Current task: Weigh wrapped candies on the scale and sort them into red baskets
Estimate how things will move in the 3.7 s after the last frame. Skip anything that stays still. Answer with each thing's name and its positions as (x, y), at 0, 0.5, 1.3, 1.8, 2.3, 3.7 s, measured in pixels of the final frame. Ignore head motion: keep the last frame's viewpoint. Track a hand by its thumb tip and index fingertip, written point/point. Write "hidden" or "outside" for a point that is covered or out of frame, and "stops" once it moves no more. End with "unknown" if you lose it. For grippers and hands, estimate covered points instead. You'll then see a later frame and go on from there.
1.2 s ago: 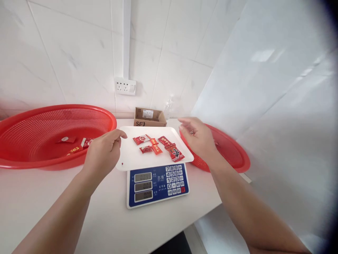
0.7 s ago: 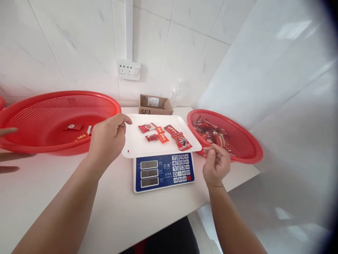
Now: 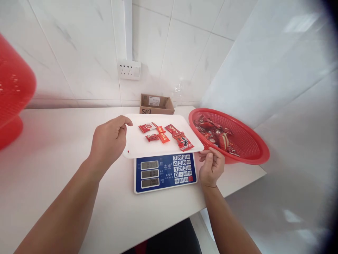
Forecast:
red perforated basket: hidden (6, 124) (55, 117) (74, 116) stops
bunch of small red candies: (158, 133) (158, 133) (158, 133) (169, 132) (171, 134) (175, 138)
left hand: (120, 131)/(130, 128) (109, 121)/(115, 112) (105, 128)/(98, 125) (178, 141)/(168, 123) (190, 140)/(180, 131) (183, 149)/(181, 129)

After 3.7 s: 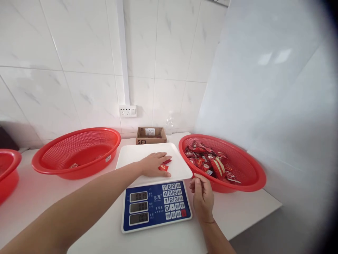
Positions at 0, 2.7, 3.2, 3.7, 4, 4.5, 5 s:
bunch of small red candies: (164, 167) (85, 164) stops
red candy packet with white ends: hidden hidden hidden (189, 132) (158, 136) (140, 153) (140, 153)
small orange-red candy: hidden hidden hidden (189, 142) (141, 167) stops
small red wrapped candy: hidden hidden hidden hidden (167, 147) (155, 152) (158, 159)
left hand: (170, 177)/(171, 157) (121, 159)/(122, 152) (122, 152)/(122, 147) unknown
right hand: (197, 179)/(193, 176) (196, 177)/(189, 156) (197, 156)/(194, 153) (193, 136)/(192, 134) (161, 139)/(161, 136) (151, 154)/(146, 150) (163, 157)/(158, 154)

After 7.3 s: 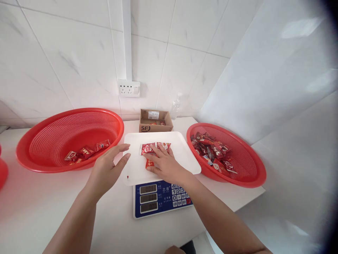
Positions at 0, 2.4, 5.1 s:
small orange-red candy: hidden (204, 150) (164, 162)
left hand: (129, 154)/(128, 147) (128, 154)/(128, 146) (69, 160)/(70, 152)
right hand: (146, 167)/(143, 154) (204, 150)/(201, 149) (204, 159)/(200, 156)

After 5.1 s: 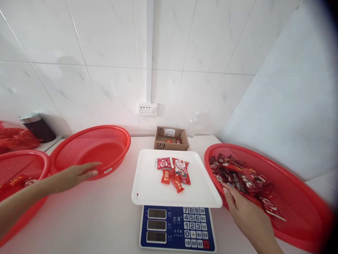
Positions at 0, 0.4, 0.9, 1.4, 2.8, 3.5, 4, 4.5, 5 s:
red perforated basket: (92, 152) (100, 151) stops
red candy packet with white ends: (164, 163) (164, 163) (164, 163) (173, 164) (108, 156) stops
red cartoon candy packet: (181, 169) (181, 169) (181, 169) (183, 170) (186, 171) (119, 159) stops
pale pink candy packet: hidden hidden hidden hidden hidden hidden hidden (234, 176) (198, 154)
left hand: (95, 168)/(96, 162) (121, 166)/(124, 161) (170, 181)/(168, 159) (186, 184)/(183, 169) (183, 178)/(191, 173) (123, 164)/(124, 154) (123, 183)/(124, 177) stops
right hand: (226, 190)/(222, 184) (226, 190)/(221, 185) (227, 190)/(220, 185) (227, 190)/(220, 184) (226, 191)/(220, 185) (227, 187)/(219, 180) (221, 176)/(226, 174) (234, 182)/(232, 176) (191, 162)/(191, 152)

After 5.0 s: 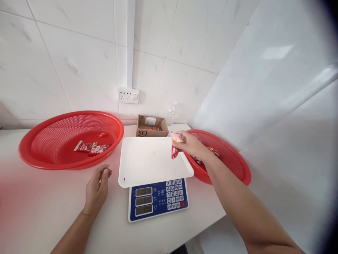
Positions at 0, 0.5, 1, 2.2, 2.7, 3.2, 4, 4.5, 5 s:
pale pink candy packet: (177, 138) (168, 144) (169, 162) stops
red packet with yellow diamond: (175, 151) (156, 156) (153, 161) (152, 165) stops
red candy with white round logo: hidden hidden hidden hidden hidden hidden hidden (174, 145) (157, 149)
red candy with white round logo: hidden hidden hidden hidden hidden hidden hidden (181, 141) (168, 144)
right hand: (173, 144)/(173, 136) (164, 149)/(166, 140) (157, 162)/(154, 155) (195, 150)/(191, 151) unknown

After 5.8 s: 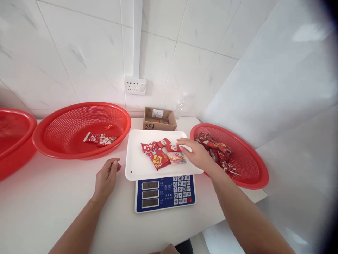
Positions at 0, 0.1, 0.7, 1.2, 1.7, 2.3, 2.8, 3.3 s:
red candy with white dots: (149, 147) (149, 147) (149, 147) (149, 147) (153, 142) (148, 135) (133, 141) (134, 148)
left hand: (117, 161)/(119, 160) (116, 161)/(119, 160) (117, 162)/(120, 160) (139, 157)/(141, 151) (162, 144)/(158, 139) (153, 139)/(151, 135) (147, 145)/(139, 139) (151, 149)/(144, 140)
right hand: (182, 147)/(175, 145) (191, 147)/(185, 142) (209, 160)/(206, 162) (209, 160)/(206, 164) stops

